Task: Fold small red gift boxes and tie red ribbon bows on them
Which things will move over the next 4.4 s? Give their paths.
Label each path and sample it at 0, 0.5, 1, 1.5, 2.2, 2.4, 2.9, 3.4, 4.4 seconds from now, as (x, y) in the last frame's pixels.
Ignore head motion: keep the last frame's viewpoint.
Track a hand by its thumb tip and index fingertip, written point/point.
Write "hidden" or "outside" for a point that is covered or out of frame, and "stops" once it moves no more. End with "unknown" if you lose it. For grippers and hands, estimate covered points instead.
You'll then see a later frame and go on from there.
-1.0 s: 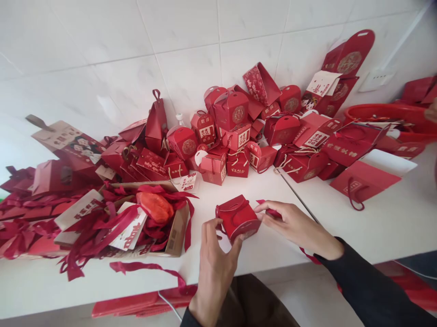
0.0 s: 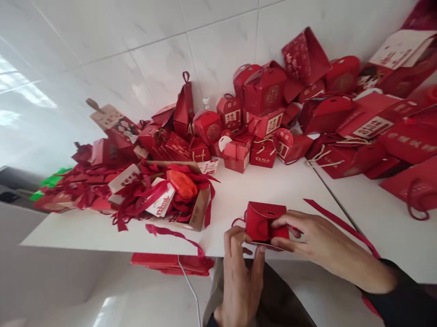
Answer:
small red gift box with cord handles: (266, 224) (259, 218) (261, 221) (266, 223) (270, 225) (270, 225) (269, 225) (269, 225) (266, 228)
red satin ribbon: (323, 218) (336, 213) (328, 217) (325, 214) (326, 211) (325, 211) (324, 212) (327, 213) (328, 217)
left hand: (255, 245)/(253, 236) (257, 240)/(254, 236) (249, 223)/(250, 214) (256, 228)/(261, 213) (270, 223)/(278, 220) (269, 222)/(277, 219) (268, 223)/(276, 220) (266, 219)/(272, 221) (247, 216)/(245, 208)

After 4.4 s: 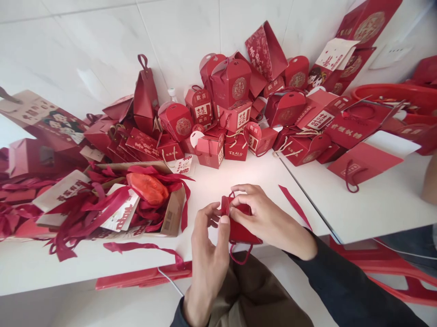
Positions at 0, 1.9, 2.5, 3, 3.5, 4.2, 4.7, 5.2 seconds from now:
small red gift box with cord handles: (240, 223) (243, 217) (245, 220) (243, 224) (244, 220) (250, 223) (257, 227) (253, 221)
red satin ribbon: (292, 203) (267, 210) (235, 185) (243, 215) (239, 213) (252, 215) (231, 197) (257, 208)
right hand: (229, 208)/(230, 212) (272, 212)/(270, 219) (258, 196)/(249, 195) (242, 202)/(239, 207) (266, 199)/(270, 206) (271, 189)/(275, 205) (253, 206)/(237, 207) (265, 198)/(255, 195)

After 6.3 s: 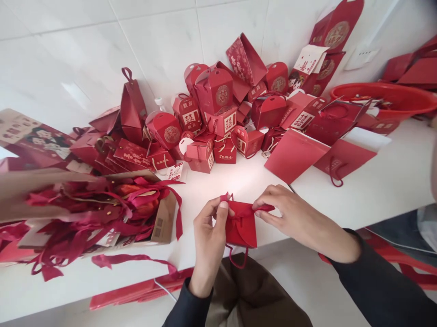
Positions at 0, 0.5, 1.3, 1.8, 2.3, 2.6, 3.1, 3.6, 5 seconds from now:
small red gift box with cord handles: (240, 224) (238, 225) (242, 229) (243, 230) (245, 228) (246, 227) (247, 225) (247, 224) (242, 234)
red satin ribbon: (242, 213) (239, 217) (240, 215) (238, 217) (241, 214) (244, 216) (243, 214) (248, 214) (247, 223)
left hand: (226, 201)/(231, 203) (224, 202)/(227, 202) (239, 206)/(245, 214) (236, 204)/(245, 207) (241, 215)/(242, 207) (234, 215)/(244, 207) (237, 215)/(237, 209) (232, 222)/(237, 219) (251, 265)/(226, 213)
right hand: (259, 209)/(254, 211) (259, 211)/(254, 213) (246, 207)/(237, 204) (244, 212)/(242, 215) (247, 219)/(238, 191) (246, 216)/(237, 201) (247, 207)/(244, 213) (259, 202)/(258, 208) unknown

